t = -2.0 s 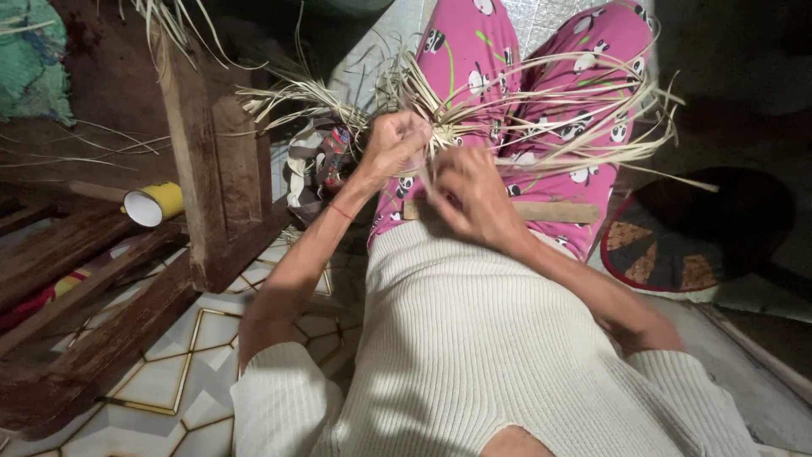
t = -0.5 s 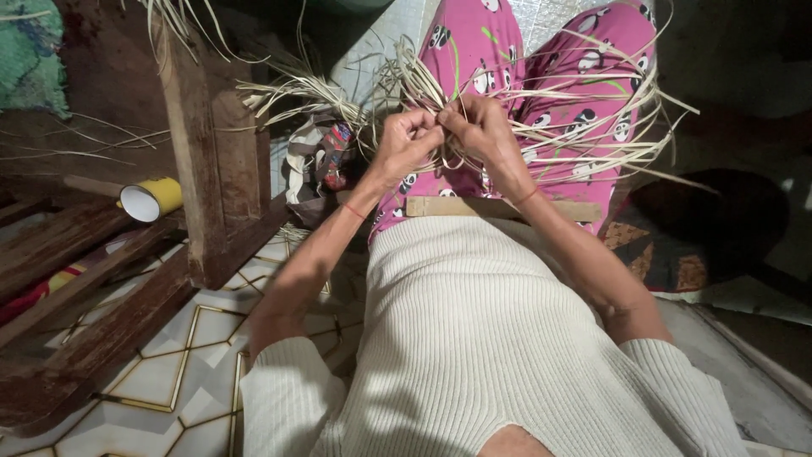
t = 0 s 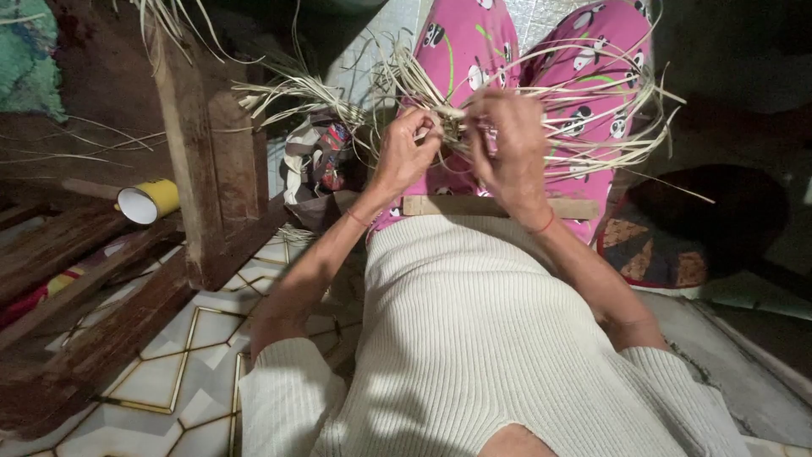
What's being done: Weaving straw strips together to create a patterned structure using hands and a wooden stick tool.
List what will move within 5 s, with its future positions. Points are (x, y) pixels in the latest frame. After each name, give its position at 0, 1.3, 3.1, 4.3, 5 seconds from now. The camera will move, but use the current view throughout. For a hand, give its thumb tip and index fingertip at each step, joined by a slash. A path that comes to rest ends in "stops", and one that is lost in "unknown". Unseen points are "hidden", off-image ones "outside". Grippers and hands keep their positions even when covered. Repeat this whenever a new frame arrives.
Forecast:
left hand: (436, 136)/(438, 135) (443, 136)/(440, 142) (474, 163)/(467, 163) (434, 143)/(441, 146) (436, 148)/(443, 143)
right hand: (465, 117)/(473, 110) (451, 157)/(454, 153) (501, 134)/(468, 154) (441, 157)/(439, 152) (446, 157)/(446, 164)

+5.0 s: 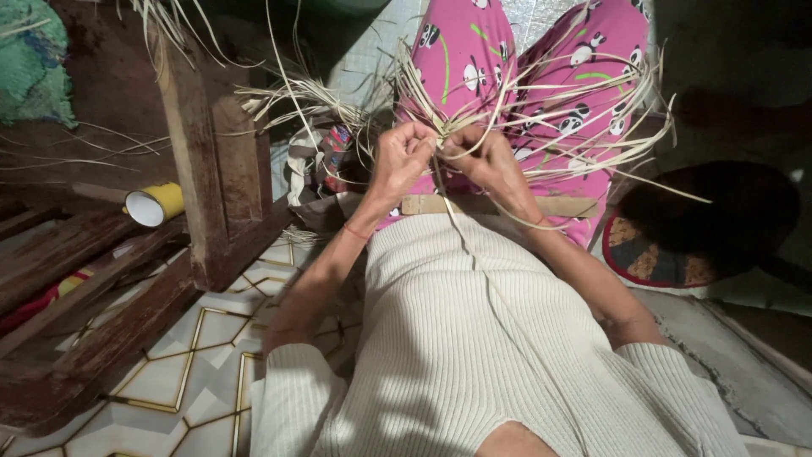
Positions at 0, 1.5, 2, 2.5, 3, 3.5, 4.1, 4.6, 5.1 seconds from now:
left hand: (432, 144)/(439, 139) (442, 148)/(439, 126) (436, 134)/(432, 131) (435, 133)/(421, 141) (431, 144)/(430, 138) (425, 143)/(429, 149) (433, 148)/(435, 151) stops
right hand: (441, 153)/(442, 160) (454, 142)/(444, 117) (500, 137)/(504, 134) (466, 153)/(462, 134) (440, 128)/(440, 120) (447, 152)/(451, 150) (452, 150)/(455, 154) (464, 128)/(459, 132) (456, 122)/(455, 123)

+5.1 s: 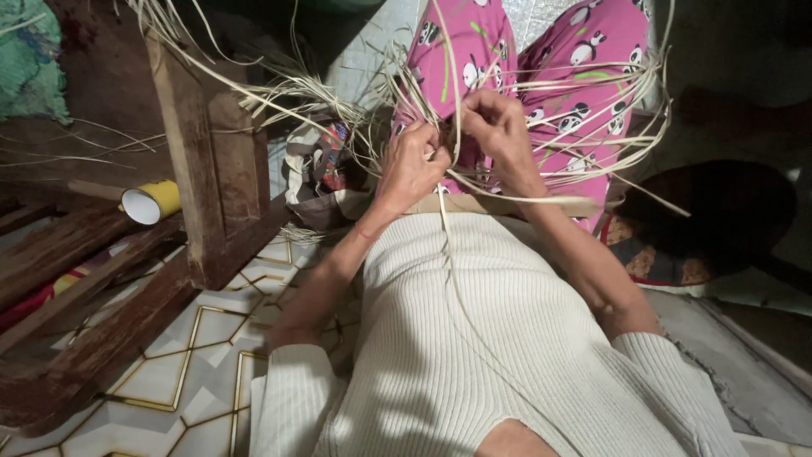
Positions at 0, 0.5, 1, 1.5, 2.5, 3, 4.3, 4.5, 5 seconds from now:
woven straw piece with loose ends: (444, 135) (444, 138) (446, 116) (447, 113) (455, 115) (451, 138) (517, 129) stops
left hand: (441, 151)/(436, 153) (437, 143)/(441, 146) (440, 115)/(439, 119) (436, 113)/(431, 121) (451, 139)/(462, 144) (439, 87)/(447, 77) (540, 192)/(537, 166) (553, 204)/(543, 170) (525, 191)/(518, 182)
right hand: (457, 120)/(455, 121) (449, 176)/(441, 138) (443, 230)/(453, 215) (777, 107)/(811, 113) (472, 136)/(466, 125) (471, 170)/(450, 153) (505, 180)/(503, 172) (515, 185)/(515, 169) (525, 173)/(527, 167)

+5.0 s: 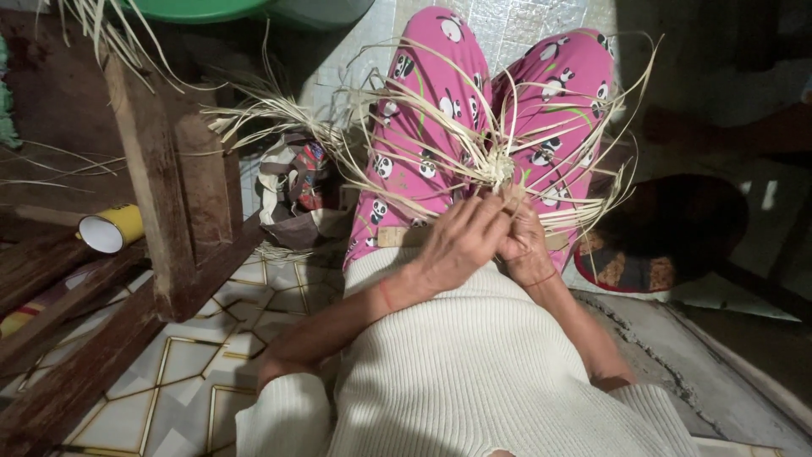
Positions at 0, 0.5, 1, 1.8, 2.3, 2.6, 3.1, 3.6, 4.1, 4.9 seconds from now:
woven straw piece with loose ends: (496, 168) (462, 149) (417, 172) (440, 111) stops
flat wooden stick: (419, 236) (419, 236) (419, 236) (453, 232) (469, 227) (422, 212) (338, 158) (346, 163) (345, 160) (319, 141)
tied bundle of straw strips: (292, 118) (292, 118) (292, 118) (292, 118) (275, 109) (276, 112) (288, 124) (292, 124) (293, 126) (281, 117)
left hand: (504, 224)/(497, 214) (410, 226)/(395, 188) (408, 118)/(421, 122) (258, 135)/(259, 132) (247, 130)/(240, 128) (273, 154)/(268, 150) (305, 171)/(300, 167) (327, 173)/(323, 171) (328, 174)/(325, 172) (299, 176)/(289, 164)
right hand: (503, 202)/(505, 196) (468, 177)/(467, 167) (442, 204)/(426, 192) (448, 236)/(445, 215) (433, 239)/(438, 216) (400, 230)/(399, 211) (304, 137)/(312, 141) (317, 152)/(324, 152) (320, 146)/(324, 144) (305, 149)/(283, 130)

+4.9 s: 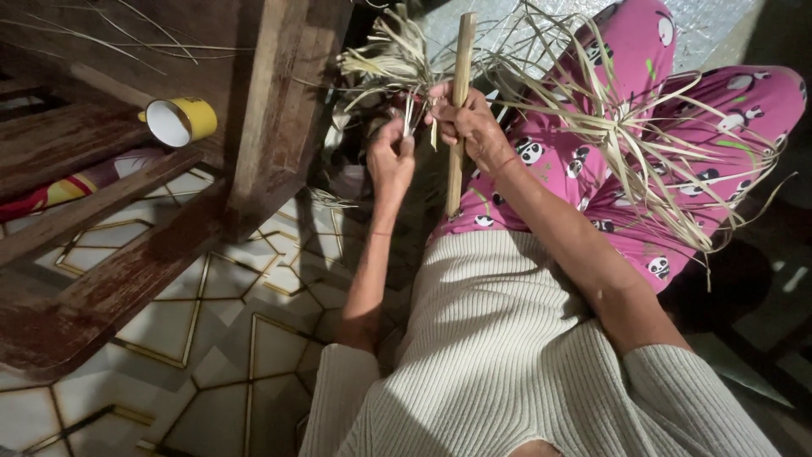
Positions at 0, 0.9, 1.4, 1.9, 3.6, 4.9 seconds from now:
flat wooden stick: (459, 117) (486, 124) (604, 148) hidden hidden (779, 277)
tied bundle of straw strips: (409, 74) (395, 89) (379, 89) (359, 96) (384, 100) (436, 126)
single long straw strip: (433, 127) (442, 136) (480, 127) (524, 137) hidden (724, 243)
left hand: (408, 142)/(403, 127) (419, 88)/(430, 81) (393, 85)/(395, 78) (369, 97)/(367, 92) (425, 92)/(416, 77) (702, 239)/(705, 245)
right hand: (446, 120)/(432, 93) (463, 142)/(455, 138) (577, 177)/(563, 164) outside unknown

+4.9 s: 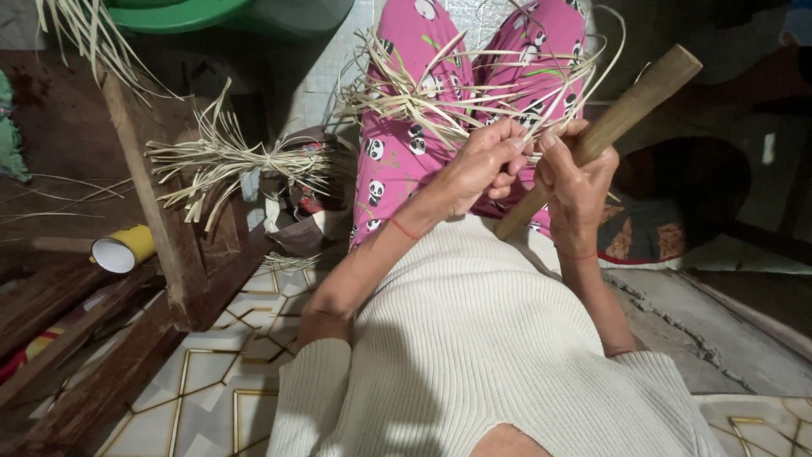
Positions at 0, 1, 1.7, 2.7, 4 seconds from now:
flat wooden stick: (596, 140) (597, 137) (592, 138) (587, 138) (630, 34)
single long straw strip: (533, 135) (532, 145) (530, 145) (532, 144) (546, 83)
left hand: (521, 140)/(529, 143) (516, 156)/(523, 156) (520, 167)/(527, 161) (524, 153)/(528, 160) (478, 151)/(475, 166)
right hand: (547, 133)/(556, 133) (550, 132)/(552, 137) (541, 132)/(544, 139) (559, 128)/(545, 143) outside

